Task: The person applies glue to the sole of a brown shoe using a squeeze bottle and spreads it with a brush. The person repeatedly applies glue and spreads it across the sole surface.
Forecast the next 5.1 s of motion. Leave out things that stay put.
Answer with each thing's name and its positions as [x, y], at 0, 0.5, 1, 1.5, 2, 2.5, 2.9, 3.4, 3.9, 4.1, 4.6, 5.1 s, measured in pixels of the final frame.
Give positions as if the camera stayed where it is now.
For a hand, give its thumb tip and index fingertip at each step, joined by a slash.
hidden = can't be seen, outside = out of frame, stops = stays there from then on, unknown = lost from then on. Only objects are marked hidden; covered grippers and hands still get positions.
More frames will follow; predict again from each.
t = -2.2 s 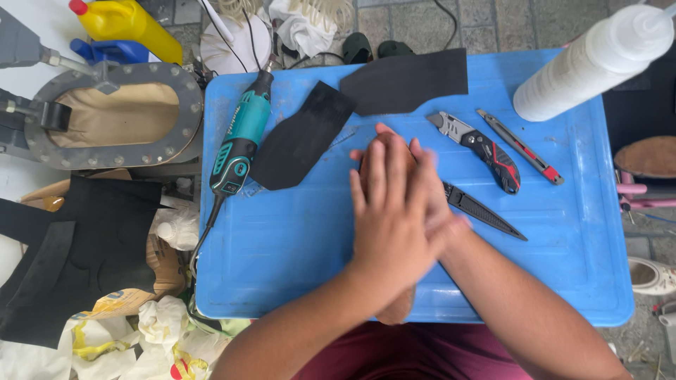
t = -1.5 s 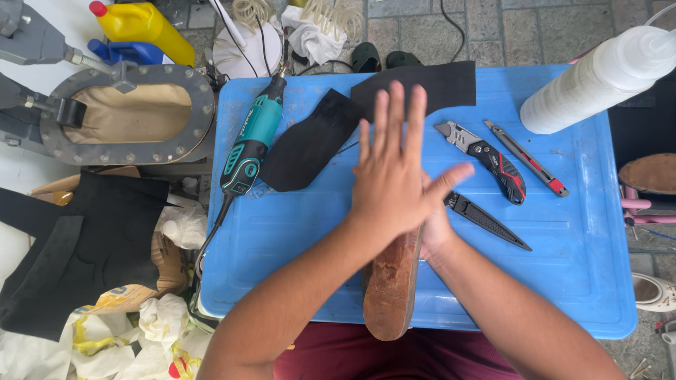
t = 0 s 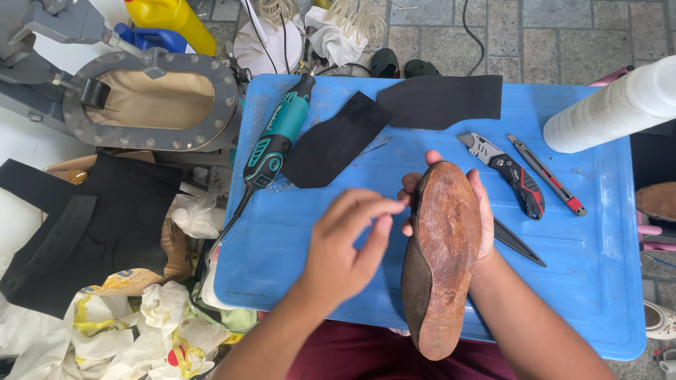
brown shoe with dark glossy sole: [440, 259] [447, 260] [438, 257] [385, 243] [388, 248] [384, 251] [385, 252] [385, 252] [390, 252] [390, 252] [388, 245] [379, 240]
slim grey and red snap-off cutter: [547, 175] [547, 175] [547, 175] [539, 160] [600, 172] [438, 211] [431, 211] hidden hidden hidden [562, 178] [559, 178]
left hand: [386, 218]/[394, 205] [407, 250]/[425, 227] [422, 236]/[399, 188] [410, 228]/[419, 176] [415, 239]/[427, 185] [416, 234]/[424, 178] [417, 234]/[422, 178] [419, 234]/[423, 177] [421, 234]/[427, 176] [421, 236]/[429, 178] [409, 203]/[414, 180] [379, 193]/[395, 177]
right hand: [478, 169]/[431, 156] [480, 168]/[430, 154] [480, 167]/[426, 153] [544, 172]/[544, 150] [586, 181]/[612, 159] [435, 225]/[437, 204] [433, 225]/[431, 199] [434, 225]/[425, 200] [441, 220]/[432, 198] [449, 214]/[443, 193] [556, 187]/[556, 161] [558, 189]/[563, 167]

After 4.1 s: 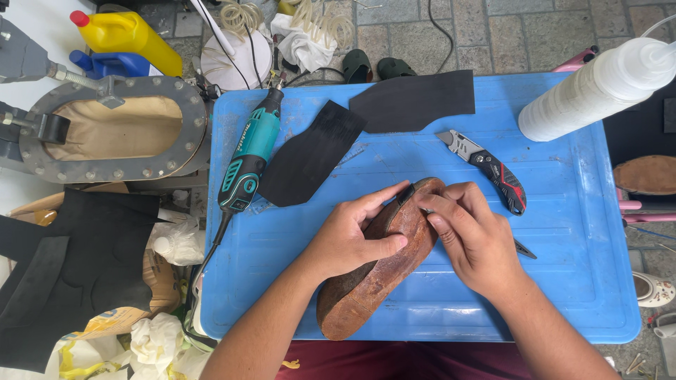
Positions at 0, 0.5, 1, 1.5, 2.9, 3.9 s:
brown shoe with dark glossy sole: [377, 262] [375, 255] [365, 250] [366, 251] [368, 258] [370, 260]
slim grey and red snap-off cutter: hidden [536, 171] [535, 169] [568, 199] stops
left hand: [405, 243]/[408, 183] [391, 211]/[394, 187] [361, 203]/[375, 185] [357, 209]/[376, 184] [386, 209]/[385, 180] [389, 210]/[387, 183]
right hand: [431, 218]/[422, 198] [532, 181]/[528, 155] [535, 180]/[537, 158] [407, 247]/[420, 210] [393, 257]/[392, 242] [398, 258]/[397, 245]

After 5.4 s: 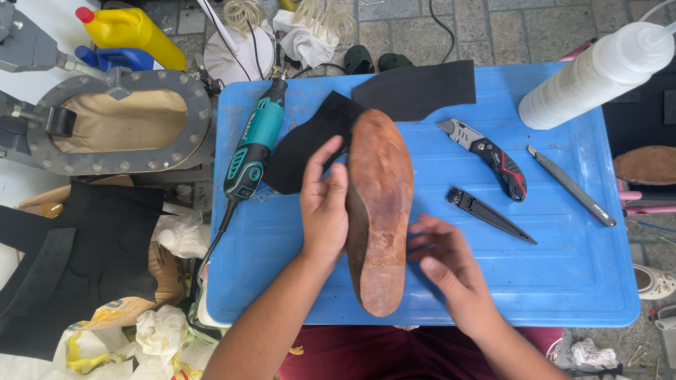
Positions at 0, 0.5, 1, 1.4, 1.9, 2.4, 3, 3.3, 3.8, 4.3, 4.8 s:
brown shoe with dark glossy sole: [379, 211] [400, 185] [398, 192] [401, 197] [409, 204] [408, 208] stops
left hand: [341, 168]/[338, 142] [410, 222]/[343, 135] [412, 225]/[344, 137] [412, 211]/[354, 134] [415, 219]/[368, 136] [411, 196]/[379, 142] [413, 195]/[389, 144] [413, 191]/[389, 143] [412, 197]/[392, 150] [410, 197]/[390, 150] [403, 195]/[389, 154]
right hand: [422, 265]/[418, 225] [430, 255]/[428, 198] [432, 273]/[425, 207] [427, 249]/[419, 201] [436, 232]/[433, 200] [421, 239]/[429, 207] [420, 214]/[432, 198] [417, 220]/[430, 201] [417, 206]/[429, 197] [411, 222]/[408, 181] [425, 208]/[408, 204]

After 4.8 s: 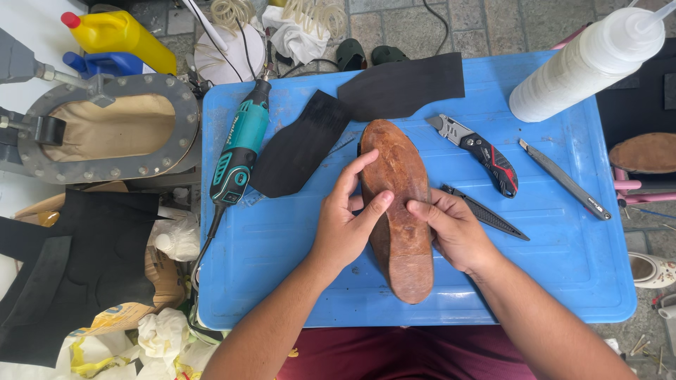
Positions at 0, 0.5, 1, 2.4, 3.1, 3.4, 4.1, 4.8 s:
brown shoe with dark glossy sole: [398, 209] [384, 220] [376, 236] outside [637, 132] [615, 146] stops
brown shoe with light tan sole: [645, 153] [645, 153] [645, 153] [645, 153] [645, 153] [645, 153] [645, 153] outside
left hand: [390, 195]/[376, 153] [401, 196]/[340, 132] [347, 164]/[334, 138] [582, 246]/outside [450, 193]/[470, 161] [414, 190]/[425, 165] [411, 195]/[420, 177] [395, 191]/[402, 176]
right hand: [415, 206]/[399, 202] [424, 205]/[391, 191] [409, 222]/[379, 212] outside [640, 168]/[625, 154] [568, 188]/[544, 189] [623, 166]/[616, 173] [672, 136]/outside

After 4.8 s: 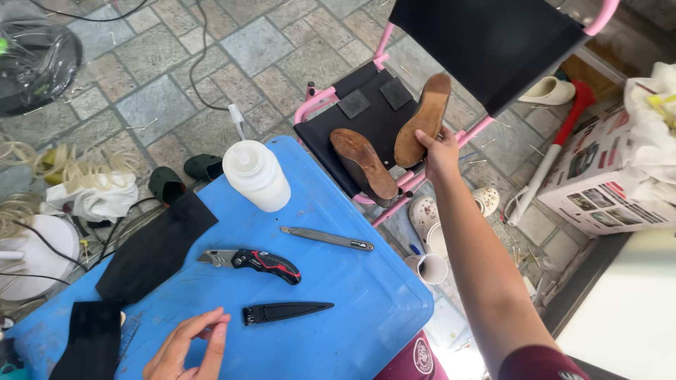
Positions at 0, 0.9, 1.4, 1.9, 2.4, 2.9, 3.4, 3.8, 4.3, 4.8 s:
brown shoe with light tan sole: [424, 120] [261, 372] outside outside outside outside outside stops
white squeeze bottle: [257, 176] [257, 176] [257, 176] [257, 176] [287, 162] [191, 303] outside outside outside outside
left hand: [222, 322]/[217, 308] outside outside outside/[196, 338] [226, 379]/[209, 329] outside outside outside outside outside
right hand: [419, 130]/[430, 119] [294, 354]/[263, 330] [271, 350]/[263, 313] [247, 321]/[243, 295] [342, 153]/[280, 154] [248, 255]/[212, 256] outside outside outside outside/[197, 375]

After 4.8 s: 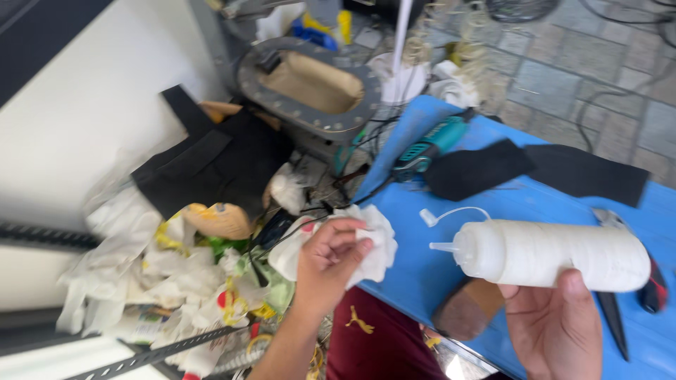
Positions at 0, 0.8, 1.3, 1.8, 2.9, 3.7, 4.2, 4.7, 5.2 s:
brown shoe with light tan sole: [475, 304] [475, 304] [475, 304] [475, 304] [485, 291] [509, 309] [496, 318] stops
white squeeze bottle: [551, 255] [592, 256] [611, 259] [603, 260] outside outside outside outside outside
crumpled white cloth: [359, 243] [440, 250] [440, 252] [438, 249] [289, 278] stops
left hand: [366, 244]/[361, 223] [468, 261]/[471, 242] [437, 235]/[440, 227] [455, 254]/[454, 247] [556, 274]/[536, 220] [546, 253]/[582, 221] [521, 233]/[560, 237] [517, 236]/[544, 240] [517, 236]/[544, 238]
right hand: [578, 274]/[551, 240] [574, 276]/[562, 249] [593, 283]/[578, 251] [582, 284]/[570, 252] outside outside outside outside outside

